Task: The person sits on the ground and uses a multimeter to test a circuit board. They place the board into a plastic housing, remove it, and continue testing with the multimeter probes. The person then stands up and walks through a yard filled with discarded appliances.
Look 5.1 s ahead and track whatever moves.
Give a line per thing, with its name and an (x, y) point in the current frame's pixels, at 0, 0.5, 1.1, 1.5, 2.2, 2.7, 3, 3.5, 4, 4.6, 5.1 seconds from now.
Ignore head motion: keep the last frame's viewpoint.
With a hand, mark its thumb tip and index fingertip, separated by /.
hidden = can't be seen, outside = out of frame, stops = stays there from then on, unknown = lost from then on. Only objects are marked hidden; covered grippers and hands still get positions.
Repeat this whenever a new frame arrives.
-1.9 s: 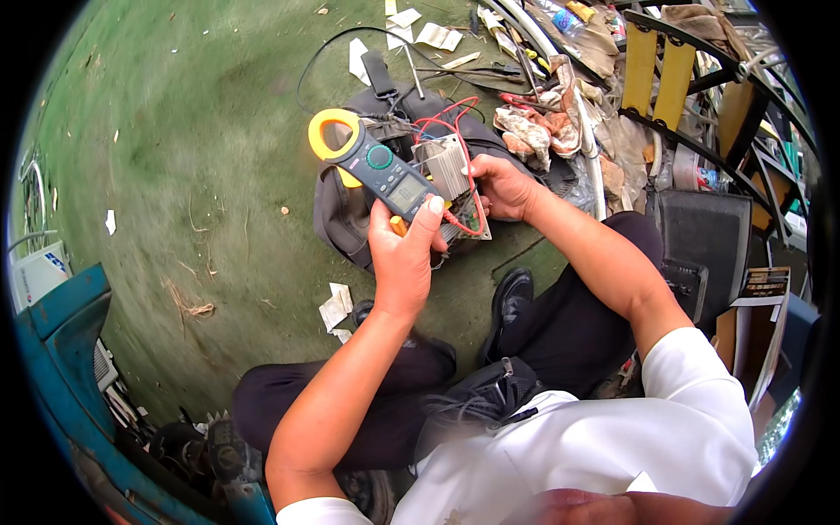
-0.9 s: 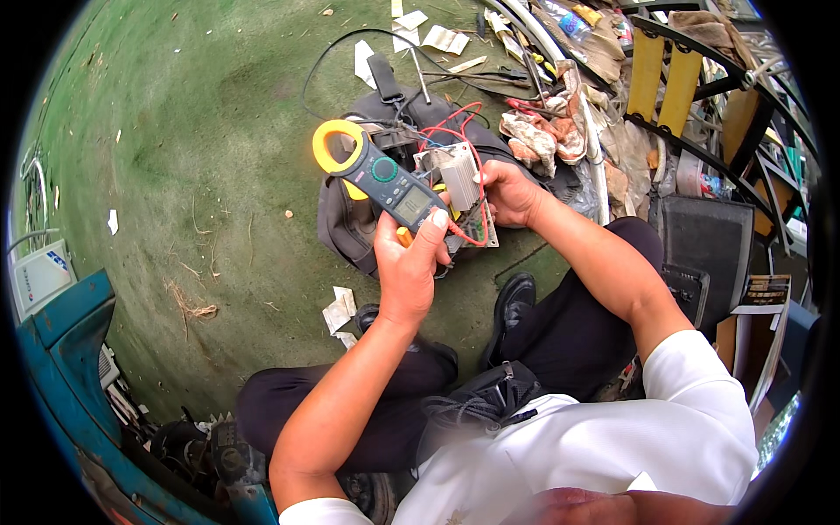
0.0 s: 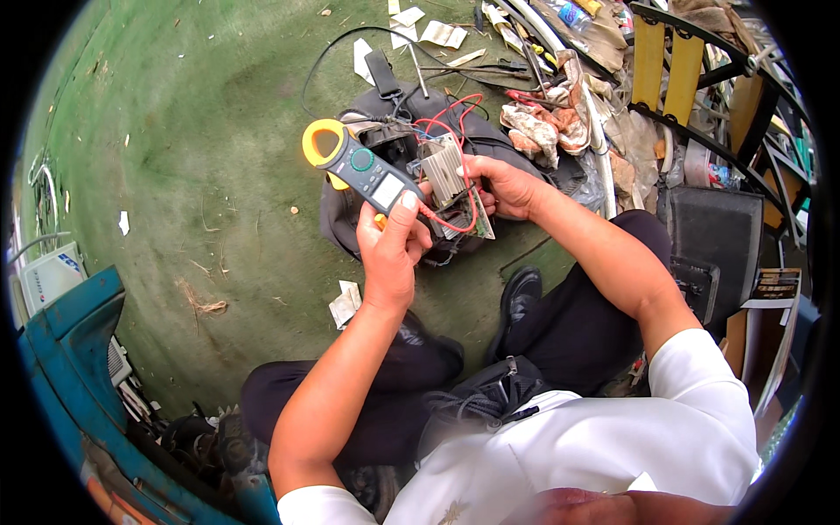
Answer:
yellow and grey clamp multimeter: (361, 165) (345, 166) (340, 159) (312, 161) (334, 153) (338, 150) (343, 148) stops
green circuit board: (453, 184) (446, 195) (426, 203) (421, 203) (426, 202) stops
small orange-handled screwdriver: (381, 222) (378, 236) (368, 229) (350, 224) (369, 223) (371, 221) stops
red and black test probes: hidden hidden (436, 163) (441, 163) (476, 115) (434, 126) (429, 128) (428, 127) (431, 123) (446, 122) (450, 132)
left hand: (407, 193)/(411, 195) (363, 187)/(377, 194) (352, 180)/(366, 188) (329, 175)/(348, 180) (357, 170)/(372, 176) (361, 169)/(374, 172) (365, 168)/(379, 172) (372, 166)/(385, 169) (373, 165)/(386, 166) (365, 166)/(379, 169) (365, 165)/(376, 168)
right hand: (463, 167)/(430, 178) (426, 183)/(441, 159) (416, 188)/(444, 168) (424, 173)/(443, 163) (462, 108)/(449, 125) (417, 148)/(428, 151) (410, 159)/(433, 156) (413, 159)/(432, 153) (420, 150)/(430, 150) (436, 142)/(443, 151) (434, 147)/(449, 162)

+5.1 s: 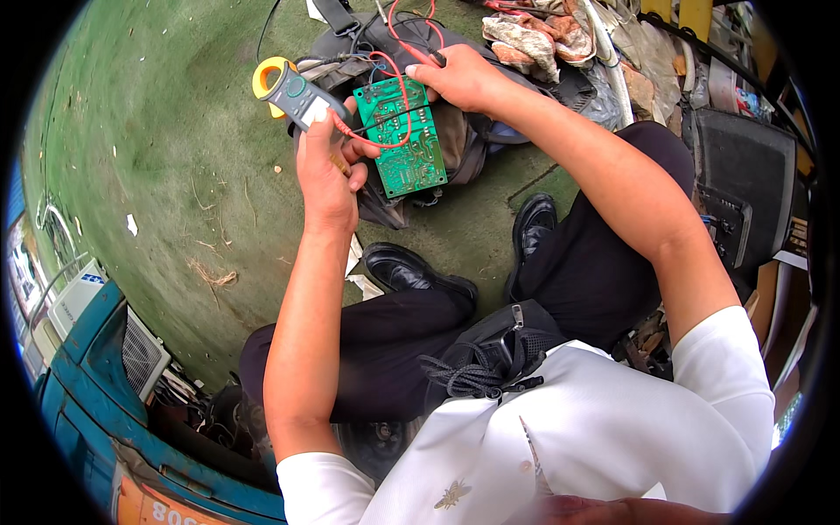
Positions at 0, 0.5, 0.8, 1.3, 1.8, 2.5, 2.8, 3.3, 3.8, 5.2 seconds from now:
yellow and grey clamp multimeter: (298, 94) (296, 96) (294, 97) (293, 96) (287, 99) (281, 100) (279, 99) (279, 98) (283, 98) (87, 162)
green circuit board: (400, 136) (399, 136) (398, 136) (397, 136) (397, 136) (396, 135) (393, 133) (394, 132) (398, 132) (410, 118)
small orange-handled screwdriver: (340, 161) (336, 163) (334, 164) (333, 163) (328, 163) (324, 164) (320, 162) (320, 161) (323, 163) (139, 167)
red and black test probes: (424, 55) (424, 53) (423, 53) (422, 52) (422, 52) (424, 48) (424, 44) (425, 44) (426, 47) (490, 0)
right hand: (407, 75)/(430, 88) (407, 66)/(423, 89) (406, 66)/(425, 89) (407, 65)/(425, 89) (406, 64)/(425, 87) (405, 62)/(427, 86) (403, 59)/(429, 85) (404, 60)/(428, 86) (408, 64)/(430, 87) (468, 10)/(484, 21)

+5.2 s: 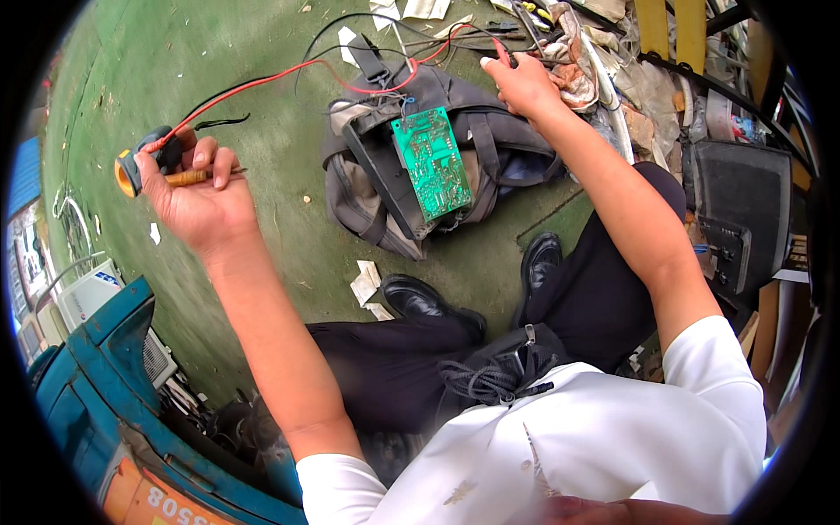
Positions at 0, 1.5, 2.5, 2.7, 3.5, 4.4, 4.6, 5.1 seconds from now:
yellow and grey clamp multimeter: (144, 160) (541, 48) stops
green circuit board: (432, 163) (432, 163) (432, 163) (432, 163) (412, 113) (419, 107) (428, 88) (429, 75)
black plastic housing: (385, 168) (385, 168) (383, 173) (379, 175) (379, 163) (365, 154) (365, 156) (336, 145)
small orange-handled screwdriver: (194, 176) (451, 129) (471, 122) (462, 126) hidden hidden hidden hidden
left hand: (140, 159)/(162, 136) (454, 140)/(440, 127) (375, 155)/(375, 157) (352, 156)/(362, 154) (348, 149)/(371, 146) (302, 140)/(352, 114) (295, 137)/(357, 111) (311, 124)/(317, 97)
right hand: (484, 63)/(499, 72) (469, 83)/(476, 86) (484, 120)/(487, 117) (478, 123)/(476, 119) (437, 125)/(436, 112) (445, 128)/(441, 106) (453, 94)/(446, 86) (455, 84)/(445, 66)

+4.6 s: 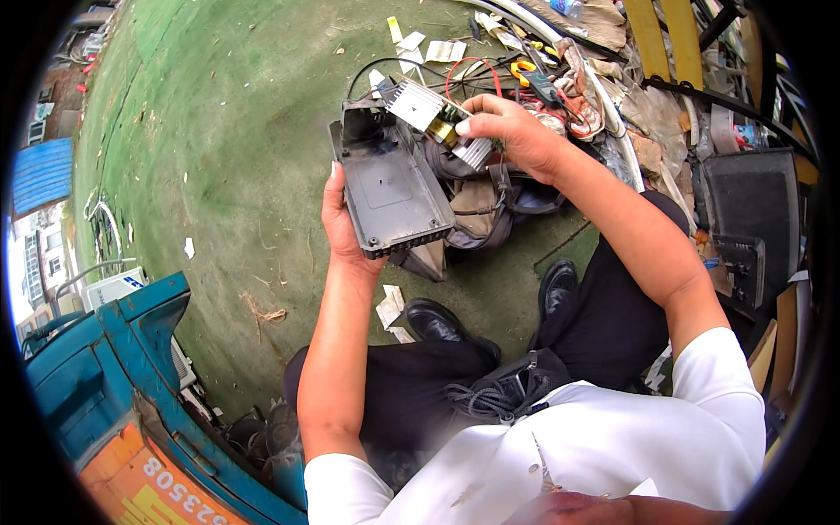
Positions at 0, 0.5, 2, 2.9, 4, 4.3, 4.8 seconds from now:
green circuit board: (440, 122) (440, 111) (433, 90) (437, 80) (442, 79) (432, 94) (428, 96)
black plastic housing: (390, 181) (365, 169) (365, 159) (384, 169) (417, 170) (415, 175) (408, 182)
left hand: (331, 163)/(384, 144) (345, 150)/(350, 131) (311, 141)/(359, 122) (336, 146)/(401, 138) (382, 172)/(405, 154) (391, 177)/(391, 140) (388, 156)/(365, 126)
right hand: (462, 128)/(459, 122) (463, 118)/(457, 104) (458, 94)/(447, 88) (454, 119)/(452, 73) (460, 117)/(460, 75) (452, 129)/(452, 91) (464, 105)/(450, 87)

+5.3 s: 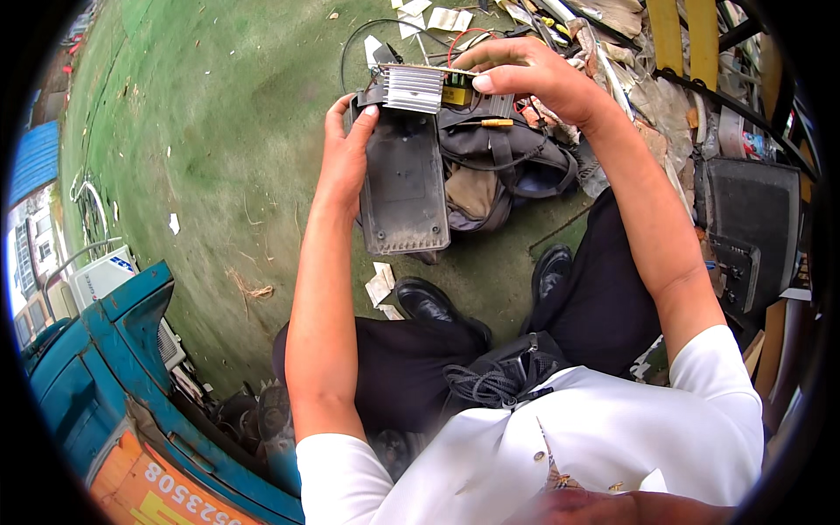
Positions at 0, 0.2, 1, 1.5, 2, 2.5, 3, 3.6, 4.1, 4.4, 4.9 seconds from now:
green circuit board: (444, 88) (443, 86) (443, 87) (442, 86) (431, 80) (418, 112) (422, 95) (450, 105) (455, 103) (435, 109) (437, 117)
black plastic housing: (403, 171) (405, 172) (406, 175) (406, 177) (400, 153) (370, 133) (349, 153) (338, 163) (359, 164) stops
left hand: (379, 113)/(356, 98) (381, 121)/(361, 97) (377, 115)/(361, 94) (363, 101)/(363, 95) (341, 98)/(327, 108) (318, 98)/(312, 100) (299, 99)/(280, 108) (298, 95)/(262, 111) (309, 87)/(279, 106) (298, 88)/(287, 111) (298, 90)/(286, 113)
right hand: (483, 86)/(460, 72) (481, 86)/(458, 71) (484, 86)/(461, 72) (481, 84)/(459, 72) (466, 123)/(454, 66) (452, 162)/(443, 96) (457, 144)/(447, 68) (513, 69)/(463, 79) (512, 64)/(447, 83) (488, 73)/(436, 94) (486, 77)/(427, 105)

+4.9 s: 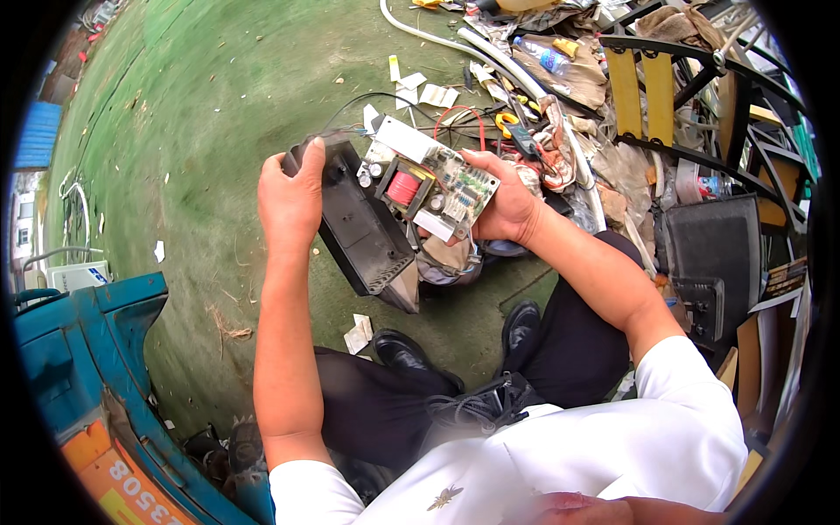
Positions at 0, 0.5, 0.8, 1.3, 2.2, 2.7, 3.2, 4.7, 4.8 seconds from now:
left hand: (314, 142)/(297, 161) (317, 142)/(297, 162) (319, 141)/(296, 162) (320, 140)/(300, 163) (323, 142)/(297, 161) (323, 142)/(298, 160) (325, 142)/(299, 161) (325, 134)/(300, 147) (324, 135)/(309, 149)
right hand: (468, 147)/(419, 168) (467, 147)/(412, 167) (467, 150)/(413, 169) (465, 151)/(413, 168) (465, 152)/(414, 167) (467, 150)/(418, 172) (468, 148)/(415, 173) (482, 151)/(436, 167) (483, 152)/(437, 170)

